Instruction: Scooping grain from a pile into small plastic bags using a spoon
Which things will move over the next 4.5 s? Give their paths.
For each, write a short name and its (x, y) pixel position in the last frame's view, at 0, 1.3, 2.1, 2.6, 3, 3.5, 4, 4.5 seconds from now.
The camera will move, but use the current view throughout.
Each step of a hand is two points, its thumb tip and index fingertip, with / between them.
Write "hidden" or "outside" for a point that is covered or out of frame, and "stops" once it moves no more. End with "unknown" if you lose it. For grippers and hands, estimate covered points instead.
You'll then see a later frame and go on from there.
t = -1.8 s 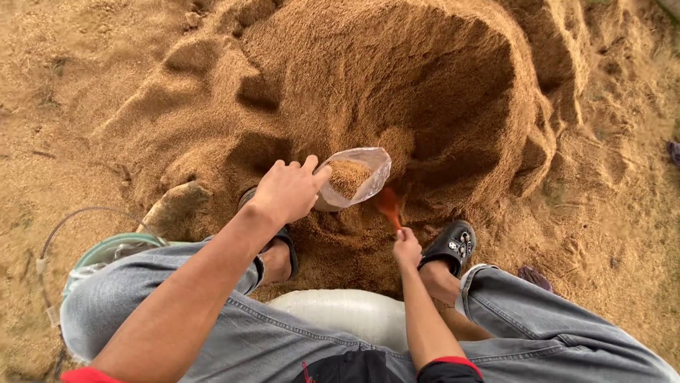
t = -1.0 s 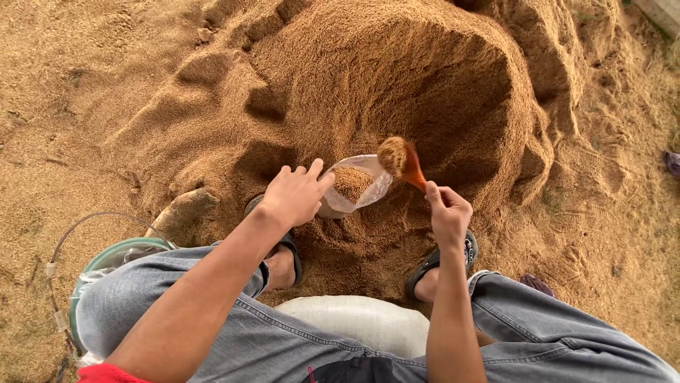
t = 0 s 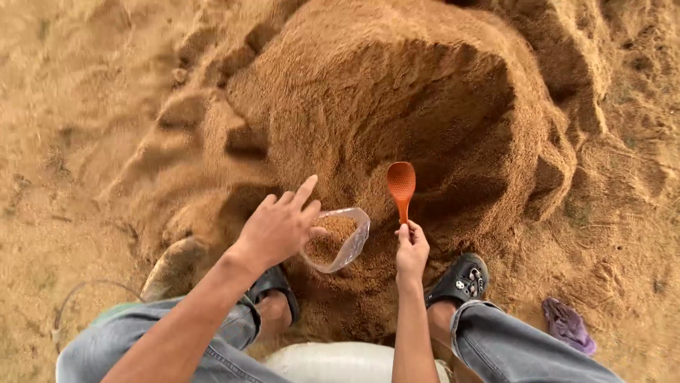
orange plastic spoon: (402, 191) (403, 215) (391, 226) (385, 227) (403, 212) (423, 216) (368, 246) (401, 208)
left hand: (323, 230)/(315, 204) (306, 237)/(309, 220) (311, 244)/(310, 225) (309, 253)/(306, 233) (307, 257)/(305, 235) (306, 260)/(303, 238) (300, 262)/(301, 237) (301, 258)/(301, 233)
right hand: (404, 223)/(402, 216) (419, 237)/(417, 248) (395, 255)/(395, 249) (398, 241)/(394, 242) (416, 230)/(418, 239) (432, 246)/(431, 240) (380, 260)/(378, 262) (417, 222)/(412, 234)

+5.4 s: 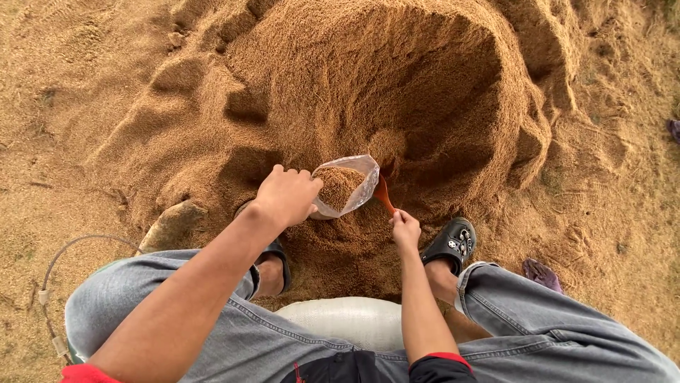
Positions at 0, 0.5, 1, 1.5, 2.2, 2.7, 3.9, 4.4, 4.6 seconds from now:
orange plastic spoon: (382, 193) (371, 204) (400, 167) (497, 149) (409, 176) (405, 174) (394, 195) (409, 161) (389, 168)
right hand: (397, 213)/(393, 210) (386, 214)/(384, 224) (422, 176)/(423, 183) (487, 180)/(491, 170) (418, 198)/(415, 191) (421, 186)/(414, 198) (402, 209)/(400, 208) (423, 170)/(420, 184) (414, 175)/(409, 177)

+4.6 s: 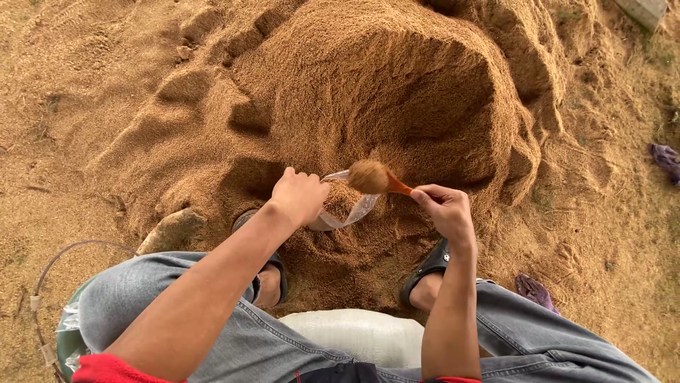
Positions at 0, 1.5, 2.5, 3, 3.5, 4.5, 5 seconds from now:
orange plastic spoon: (391, 183) (387, 175) (394, 193) (386, 170) (408, 195) (388, 169) (397, 190)
right hand: (415, 190)/(410, 192) (425, 185)/(420, 186) (407, 204)/(404, 214) (420, 185)/(419, 181) (408, 224)/(408, 218) (424, 181)/(421, 180) (410, 215)/(407, 214)

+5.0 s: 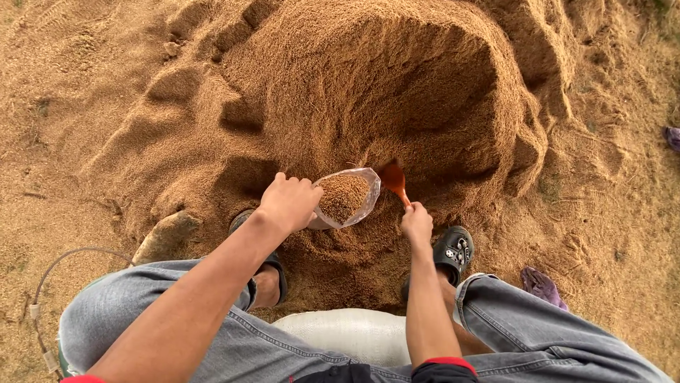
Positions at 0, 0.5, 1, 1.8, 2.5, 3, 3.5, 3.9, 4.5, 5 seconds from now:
orange plastic spoon: (397, 184) (376, 209) (408, 167) (412, 68) (383, 169) (394, 167) (405, 201) (402, 204) (407, 198) (404, 179)
small clear plastic bag of grain: (345, 198) (344, 198) (344, 198) (351, 200) (285, 191) (316, 191) (308, 198) (313, 195) (330, 195) (346, 197)
left hand: (315, 218)/(312, 197) (313, 219)/(311, 198) (314, 216)/(311, 195) (323, 220)/(317, 203) (303, 220)/(297, 212) (341, 217)/(343, 204) (298, 194)/(289, 194) (346, 220)/(348, 209) (301, 180)/(307, 158) (319, 187)/(325, 183)
right hand: (411, 209)/(408, 208) (387, 218)/(382, 217) (429, 181)/(426, 193) (437, 95)/(431, 84) (409, 192)/(392, 179) (409, 199)/(402, 189) (412, 226)/(409, 220) (408, 226)/(404, 224) (414, 214)/(409, 220) (415, 197)/(416, 203)

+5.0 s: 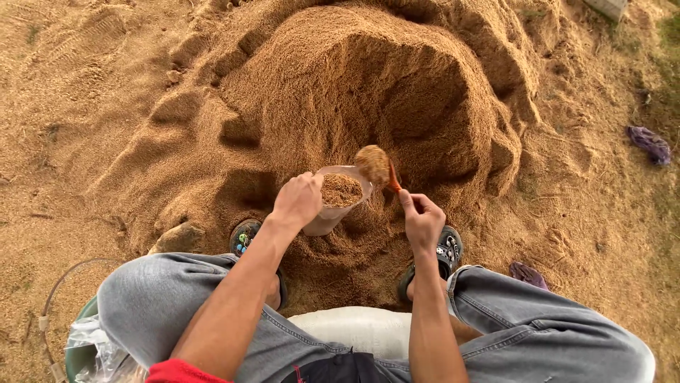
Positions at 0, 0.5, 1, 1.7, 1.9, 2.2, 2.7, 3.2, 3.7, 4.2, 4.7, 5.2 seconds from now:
orange plastic spoon: (390, 177) (411, 200) (394, 200) (407, 160) (413, 210) (381, 220) (388, 169) (436, 203) (405, 221) (392, 184) (400, 155) (373, 222)
left hand: (313, 188)/(318, 184) (329, 214)/(313, 208) (324, 212)/(317, 200) (323, 212)/(317, 198) (323, 214)/(317, 199) (323, 213)/(317, 199) (323, 213)/(318, 199) (325, 212)/(318, 199) (324, 214)/(319, 203) (322, 215)/(315, 207) stops
right hand: (400, 191)/(402, 198) (411, 228)/(410, 225) (404, 215)/(400, 225) (417, 194)/(413, 188) (413, 235)/(412, 230) (388, 234)/(386, 232) (394, 183)/(394, 183) (420, 233)/(428, 218) (402, 244)/(399, 240) (401, 198)/(396, 210) (407, 191)/(409, 177) (378, 237)/(376, 237)

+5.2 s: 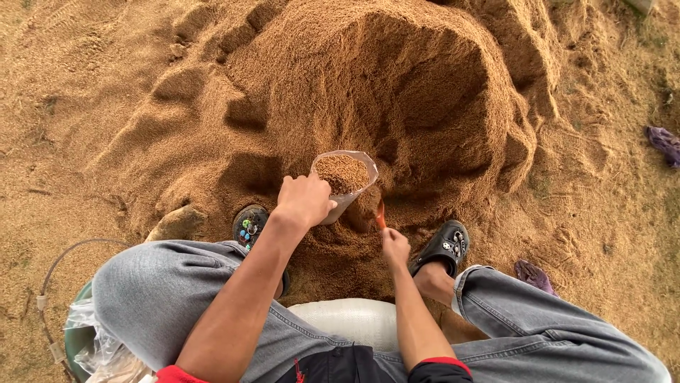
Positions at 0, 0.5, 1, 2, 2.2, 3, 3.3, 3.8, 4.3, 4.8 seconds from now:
orange plastic spoon: (380, 214) (399, 165) (432, 164) (396, 167) (372, 163) (380, 202) (400, 167) (381, 150) (381, 141) (441, 138)
small clear plastic bag of grain: (343, 182) (344, 182) (344, 182) (342, 182) (340, 183) (340, 182) (341, 181) (342, 181) (342, 181) (390, 192)
left hand: (333, 207)/(323, 200) (330, 205)/(315, 184) (332, 205)/(319, 184) (335, 209)/(330, 183) (335, 208)/(330, 183) (319, 176)/(300, 168) (317, 179)/(306, 180) (309, 180)/(308, 180) (314, 178)/(310, 182) (352, 187)/(350, 204)
right hand: (385, 230)/(383, 230) (407, 177)/(405, 194) (429, 198)/(425, 192) (407, 179)/(404, 188) (396, 179)/(396, 176) (393, 215)/(389, 222) (414, 182)/(408, 197) (408, 174)/(406, 174) (378, 166)/(382, 175) (434, 186)/(426, 193)

